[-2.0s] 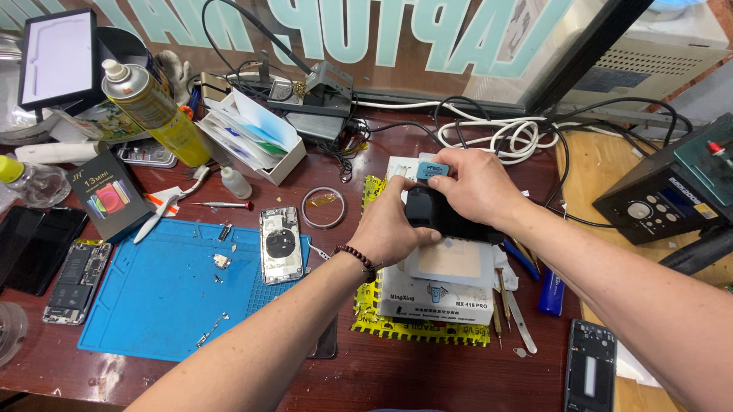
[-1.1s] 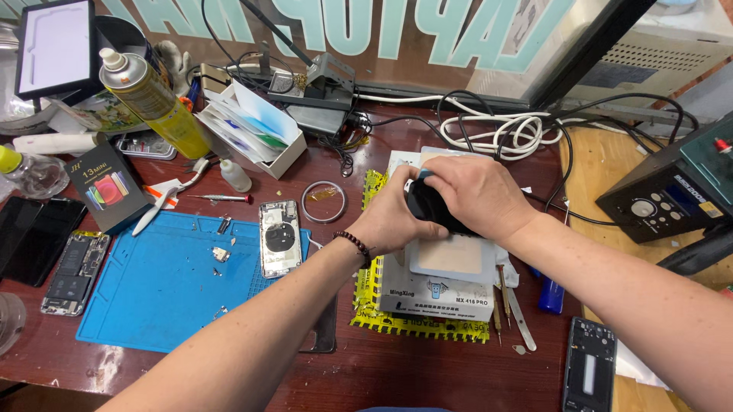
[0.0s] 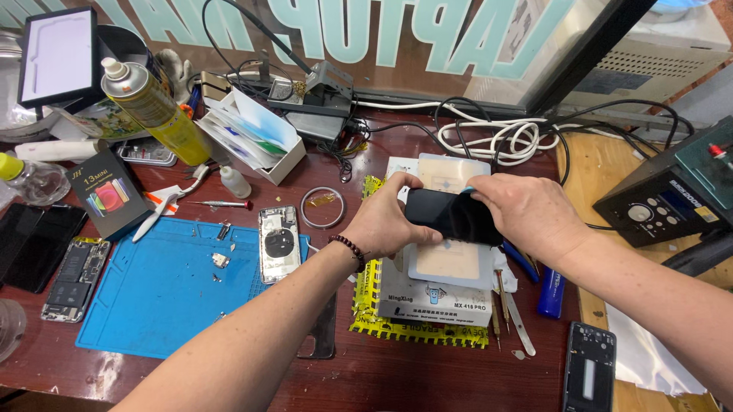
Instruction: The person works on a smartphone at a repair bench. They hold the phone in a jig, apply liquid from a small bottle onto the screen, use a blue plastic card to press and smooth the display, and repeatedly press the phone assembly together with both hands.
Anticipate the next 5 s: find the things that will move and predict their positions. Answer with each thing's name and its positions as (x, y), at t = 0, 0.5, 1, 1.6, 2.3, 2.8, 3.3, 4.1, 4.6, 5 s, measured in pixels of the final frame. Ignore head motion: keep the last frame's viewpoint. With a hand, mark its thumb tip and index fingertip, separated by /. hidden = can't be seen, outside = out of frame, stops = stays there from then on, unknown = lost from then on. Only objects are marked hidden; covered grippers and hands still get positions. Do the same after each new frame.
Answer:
black smartphone: (454, 216) (455, 221) (455, 221) (463, 229) (464, 228) (461, 230) (461, 230) (472, 226) (472, 221) (468, 221)
small clear dropper bottle: (234, 183) (235, 182) (281, 197) (536, 248) (531, 242) (407, 215) (264, 188) (270, 188) stops
left hand: (440, 241)/(417, 189) (250, 183)/(216, 160) (292, 200)/(269, 173) (440, 248)/(441, 194) (438, 250)/(438, 206) (402, 217)/(400, 197) (271, 199)/(248, 177) (455, 249)/(439, 213) (453, 247)/(441, 206) (434, 244)/(411, 208)
right hand: (475, 200)/(476, 190) (518, 207)/(536, 164) (550, 251)/(560, 225) (521, 249)/(534, 232) (517, 245)/(528, 232) (441, 241)/(444, 207) (532, 212)/(531, 195) (479, 202)/(469, 191) (488, 203)/(479, 187) (477, 202)/(467, 183)

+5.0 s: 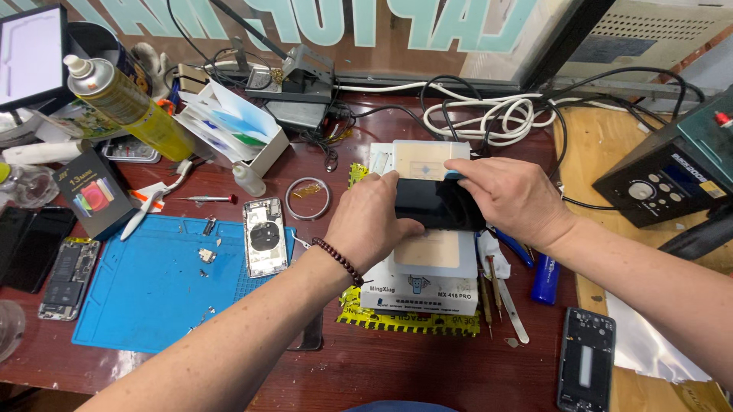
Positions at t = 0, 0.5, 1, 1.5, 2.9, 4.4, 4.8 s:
black smartphone: (438, 205) (423, 204) (433, 204) (423, 206) (418, 203) stops
blue plastic pry card: (454, 176) (409, 171) (420, 161) (417, 172) (407, 172) (407, 157) (407, 157)
left hand: (420, 230)/(395, 194) (416, 228)/(394, 188) (417, 227)/(388, 174) (421, 229)/(391, 174) stops
right hand: (463, 184)/(452, 164) (415, 179)/(404, 160) (428, 172)/(422, 156) (426, 178)/(422, 167) (417, 178)/(413, 168) (410, 169)/(409, 157) (410, 169)/(410, 156)

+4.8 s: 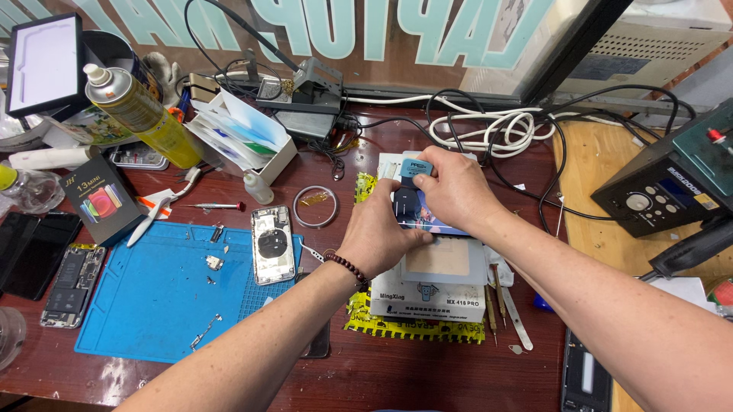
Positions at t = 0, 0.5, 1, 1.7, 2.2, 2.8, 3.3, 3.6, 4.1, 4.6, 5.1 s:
black smartphone: (434, 214) (433, 214) (431, 214) (431, 215) (434, 212) (435, 211) (437, 209) (437, 205) (436, 205) (446, 205) (444, 217)
blue plastic pry card: (416, 169) (416, 169) (415, 170) (416, 169) (412, 182) (411, 178) (415, 177) (423, 170) (429, 167) (425, 146) (546, 199)
left hand: (429, 241)/(399, 189) (428, 241)/(396, 187) (430, 241)/(397, 187) (430, 240)/(397, 186) (430, 238)/(398, 185) (434, 241)/(405, 181) (436, 240)/(405, 180) (435, 237)/(411, 182) (433, 240)/(414, 184) (433, 244)/(417, 183) (433, 217)/(421, 203)
right hand: (416, 181)/(416, 168) (417, 180)/(419, 167) (418, 179)/(420, 165) (418, 178)/(419, 165) (426, 189)/(420, 178) (420, 185)/(417, 177) (422, 182)/(419, 174) (426, 175)/(421, 164) (426, 173)/(423, 161) (432, 147)/(426, 140) (532, 198)/(528, 203)

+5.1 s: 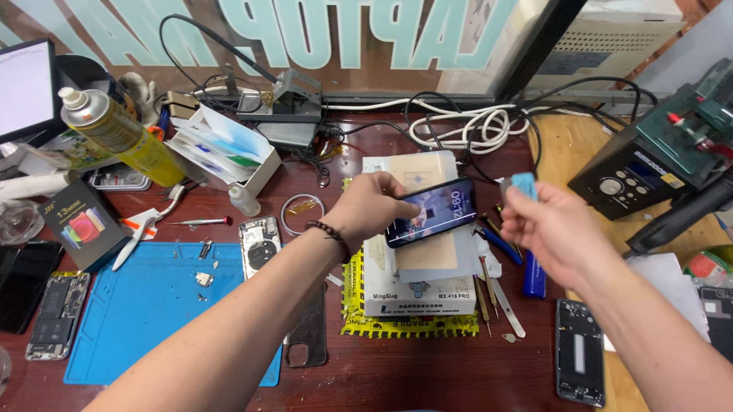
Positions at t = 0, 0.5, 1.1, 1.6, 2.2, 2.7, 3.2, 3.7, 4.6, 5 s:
black smartphone: (428, 213) (399, 205) (408, 212) (411, 216) (415, 216) (418, 217) (389, 175) (416, 213) stops
blue plastic pry card: (522, 188) (496, 246) (459, 175) (451, 184) (456, 180) (490, 215) (483, 214) (502, 186) (445, 179) (445, 180)
translucent silicone mat: (433, 237) (433, 237) (433, 237) (433, 237) (433, 237) (433, 237) (428, 215) (425, 238) stops
left hand: (418, 213)/(405, 201) (393, 193)/(398, 193) (384, 207)/(382, 210) (396, 220)/(357, 178) (414, 248)/(392, 182) (412, 246)/(394, 201) (386, 203)/(355, 168) (412, 240)/(402, 193) (415, 244)/(398, 201) (415, 243)/(399, 202)
right hand: (510, 188)/(507, 193) (485, 247)/(481, 245) (465, 182)/(455, 165) (457, 189)/(449, 172) (461, 188)/(450, 175) (492, 220)/(483, 213) (476, 219)/(472, 210) (496, 194)/(492, 183) (449, 183)/(443, 172) (449, 184)/(444, 174)

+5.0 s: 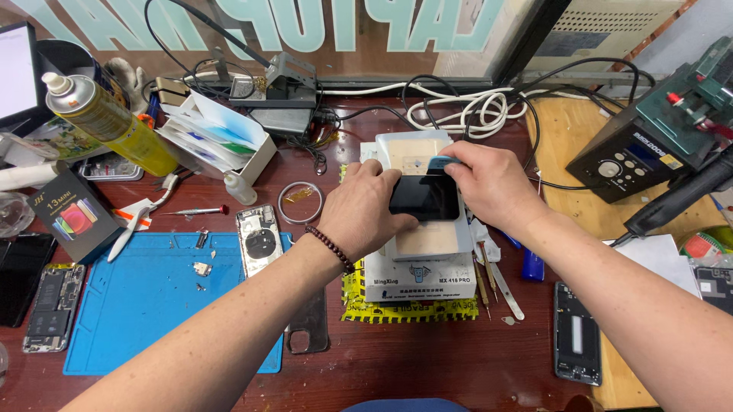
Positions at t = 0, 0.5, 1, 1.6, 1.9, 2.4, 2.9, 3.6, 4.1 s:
blue plastic pry card: (442, 164) (441, 165) (438, 170) (437, 167) (431, 166) (432, 159) (428, 157) (426, 172) (420, 163)
left hand: (413, 228)/(396, 188) (413, 228)/(397, 186) (411, 228)/(399, 182) (416, 225)/(400, 173) (422, 224)/(402, 184) (407, 223)/(408, 178) (405, 226)/(408, 179) (399, 227)/(397, 185) (399, 228)/(400, 185)
right hand: (446, 168)/(441, 158) (447, 170)/(442, 158) (447, 174)/(442, 165) (470, 162)/(441, 137) (438, 173)/(428, 161) (435, 168)/(430, 157) (430, 167)/(426, 159) (439, 178)/(431, 165) (422, 172)/(416, 160)

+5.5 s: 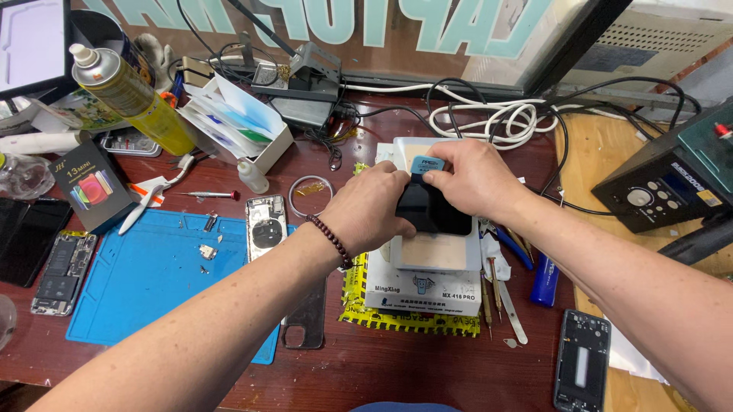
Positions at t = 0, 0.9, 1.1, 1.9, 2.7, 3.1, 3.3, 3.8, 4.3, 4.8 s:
blue plastic pry card: (427, 166) (447, 177) (450, 176) (453, 177) (453, 168) (454, 170) (449, 181) (443, 166) (436, 181) (414, 170)
left hand: (408, 237)/(401, 196) (409, 232)/(399, 195) (409, 230)/(398, 192) (425, 235)/(433, 183) (426, 240)/(431, 186) (426, 240)/(431, 184) (425, 239)/(423, 189) (424, 240)/(417, 186) (400, 237)/(387, 192) (401, 238)/(390, 182)
right hand: (426, 177)/(426, 167) (459, 184)/(448, 171) (462, 185)/(443, 166) (462, 183)/(453, 170) (454, 174)/(451, 167) (458, 179)/(452, 168) (460, 190)/(453, 178) (443, 175)/(441, 163) (444, 186)/(439, 175) (419, 178)/(416, 167)

